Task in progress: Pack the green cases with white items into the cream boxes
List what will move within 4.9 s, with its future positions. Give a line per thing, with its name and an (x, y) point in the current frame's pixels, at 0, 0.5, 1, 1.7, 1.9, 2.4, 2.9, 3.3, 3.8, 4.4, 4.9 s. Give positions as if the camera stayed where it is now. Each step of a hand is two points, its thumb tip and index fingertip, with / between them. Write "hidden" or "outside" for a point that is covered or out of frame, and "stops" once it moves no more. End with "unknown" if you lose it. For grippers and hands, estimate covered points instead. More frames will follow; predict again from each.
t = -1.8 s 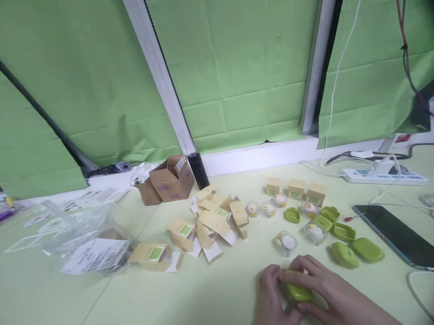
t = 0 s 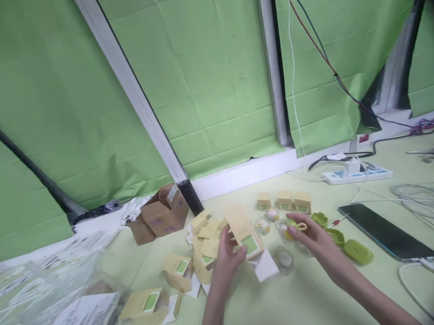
green case lid with yellow loop: (295, 226) (277, 227) hidden hidden hidden hidden hidden hidden hidden hidden hidden
cream box with green label: (245, 237) (283, 282) (285, 280) (278, 276) (278, 274) (254, 256) (272, 269) (287, 295) (285, 293) (289, 298) (241, 205)
left hand: (245, 243)/(233, 222) (288, 302)/(275, 253) (275, 285)/(264, 251) (273, 281)/(264, 248) (273, 278)/(271, 252) (248, 257)/(251, 241) (268, 273)/(268, 252) (289, 319)/(278, 283) (286, 318)/(270, 285) (291, 321)/(277, 284) unknown
right hand: (288, 228)/(284, 216) (272, 226)/(270, 227) (273, 243)/(276, 244) (270, 238)/(267, 243) (268, 236)/(268, 250) (275, 289)/(259, 282) (281, 289)/(273, 267) (297, 298)/(289, 288) (290, 283)/(280, 263) (290, 315)/(273, 288) (236, 205)/(235, 197)

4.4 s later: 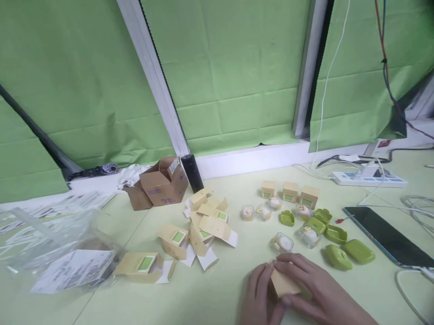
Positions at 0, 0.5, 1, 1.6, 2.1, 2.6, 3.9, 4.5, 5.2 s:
cream box with green label: (285, 282) (246, 189) (251, 191) stops
green case lid: (287, 218) (287, 218) (287, 218) (287, 218) (286, 206) (254, 235) (258, 228) (271, 238) (271, 240)
clear plastic case base: (263, 213) (263, 213) (262, 208) (300, 216) (300, 236) (300, 258) (305, 252) hidden hidden
white item with yellow loop: (264, 211) (264, 211) (263, 206) (299, 214) (299, 234) (298, 255) (301, 227) (291, 243) (287, 249)
clear case with white item: (248, 213) (248, 213) (248, 213) (262, 203) (263, 207) (264, 211) stops
right hand: (287, 298)/(272, 271) (242, 188)/(241, 180) (261, 213)/(255, 205) (309, 210)/(294, 215) unknown

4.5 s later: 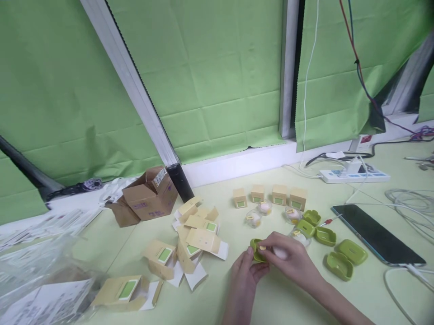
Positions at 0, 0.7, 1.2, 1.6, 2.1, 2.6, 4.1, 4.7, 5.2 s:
green case lid: (258, 251) (259, 253) (259, 254) (263, 253) (269, 262) (298, 263) hidden (253, 274) (248, 273)
white item with yellow loop: (279, 253) (277, 259) (277, 260) (281, 257) (291, 259) (323, 276) (257, 260) (259, 264) (257, 267)
left hand: (251, 247)/(261, 247) (252, 248)/(261, 255) (252, 249)/(261, 256) (257, 254)/(265, 258) (268, 273)/(263, 272) (258, 263)/(257, 247) (247, 254)/(259, 248) (250, 260)/(259, 259) (252, 261)/(258, 257)
right hand: (263, 248)/(259, 248) (265, 252)/(263, 255) (263, 252)/(261, 257) (267, 251)/(266, 258) (273, 273)/(266, 250) (301, 279)/(286, 247) (260, 262)/(243, 252) (258, 268)/(246, 257) (253, 274)/(242, 259)

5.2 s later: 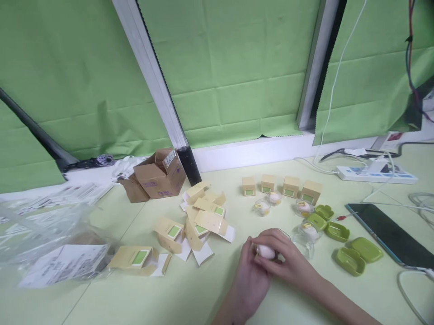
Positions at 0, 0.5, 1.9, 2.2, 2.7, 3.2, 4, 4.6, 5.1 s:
cream box with green label: (212, 223) (212, 223) (212, 223) (212, 223) (212, 223) (212, 223) (219, 218) (230, 234) (231, 217)
green case lid: (256, 256) (252, 255) (254, 253) (255, 252) (333, 225) (309, 247) (314, 253) (321, 262) (322, 285)
clear plastic case base: (304, 250) (304, 250) (304, 250) (304, 250) (304, 250) (307, 258) (312, 262) (319, 272) (321, 296)
white item with yellow loop: (266, 251) hidden (264, 258) (264, 259) (319, 226) hidden hidden hidden hidden
left hand: (261, 245)/(267, 242) (254, 241)/(269, 237) (252, 241)/(269, 240) (253, 242)/(268, 242) (298, 264)/(291, 244) (300, 268)/(287, 235) (219, 227)/(230, 217) (242, 246)/(223, 234) (243, 223)/(215, 215)
right hand: (261, 257)/(251, 242) (260, 262)/(245, 245) (262, 262)/(252, 255) (262, 264)/(249, 257) (315, 238)/(315, 219) (307, 257)/(298, 237) (317, 266)/(307, 246) (325, 279)/(309, 252) (324, 297)/(306, 272)

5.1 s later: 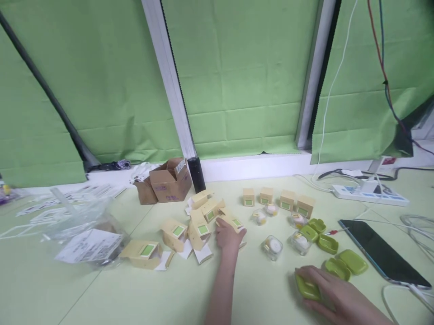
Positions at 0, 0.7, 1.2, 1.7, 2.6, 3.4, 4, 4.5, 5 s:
cream box with green label: (231, 222) (264, 235) (264, 244) (241, 228) (245, 230) (252, 277) (254, 279) (253, 281) (235, 222)
green case lid: (308, 286) (277, 204) hidden hidden hidden hidden hidden hidden hidden
left hand: (241, 229)/(217, 220) (270, 246)/(254, 213) (267, 249)/(261, 227) (237, 223)/(242, 220) (243, 225)/(247, 219) (255, 297)/(240, 261) (256, 301)/(244, 264) (255, 300)/(243, 264) (231, 225)/(233, 213)
right hand: (308, 296)/(295, 275) (275, 205)/(273, 200) (269, 214)/(263, 223) (255, 254)/(247, 244) (259, 249)/(248, 249) (254, 266)/(248, 261) (255, 265)/(249, 264) (253, 266)/(249, 267) (290, 275)/(283, 269)

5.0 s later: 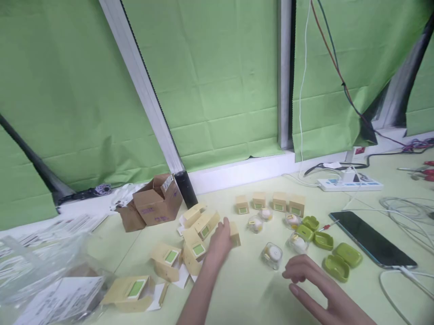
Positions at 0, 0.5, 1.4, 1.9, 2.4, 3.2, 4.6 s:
cream box with green label: (233, 235) (233, 214) stops
cream box with green label: (195, 250) (195, 250) (205, 236) stops
clear plastic case base: (273, 255) (265, 255) (266, 255) (264, 255) (263, 247) stops
white item with yellow loop: (275, 253) (272, 253) (268, 255) (266, 253) (304, 251) (274, 252) (269, 258)
green case lid: (336, 267) (336, 267) (336, 267) (336, 267) (336, 267) (242, 245) (252, 259)
left hand: (229, 240)/(230, 225) (229, 244)/(221, 228) (213, 235)/(195, 222) (267, 263)/(265, 242) (269, 251)/(258, 231) (240, 248)/(244, 241) (254, 257)/(257, 252)
right hand: (294, 288)/(287, 282) (259, 248)/(254, 240) (265, 236)/(264, 247) (266, 234)/(262, 243) (297, 232)/(302, 240) (262, 230)/(267, 247) (257, 255)/(251, 261)

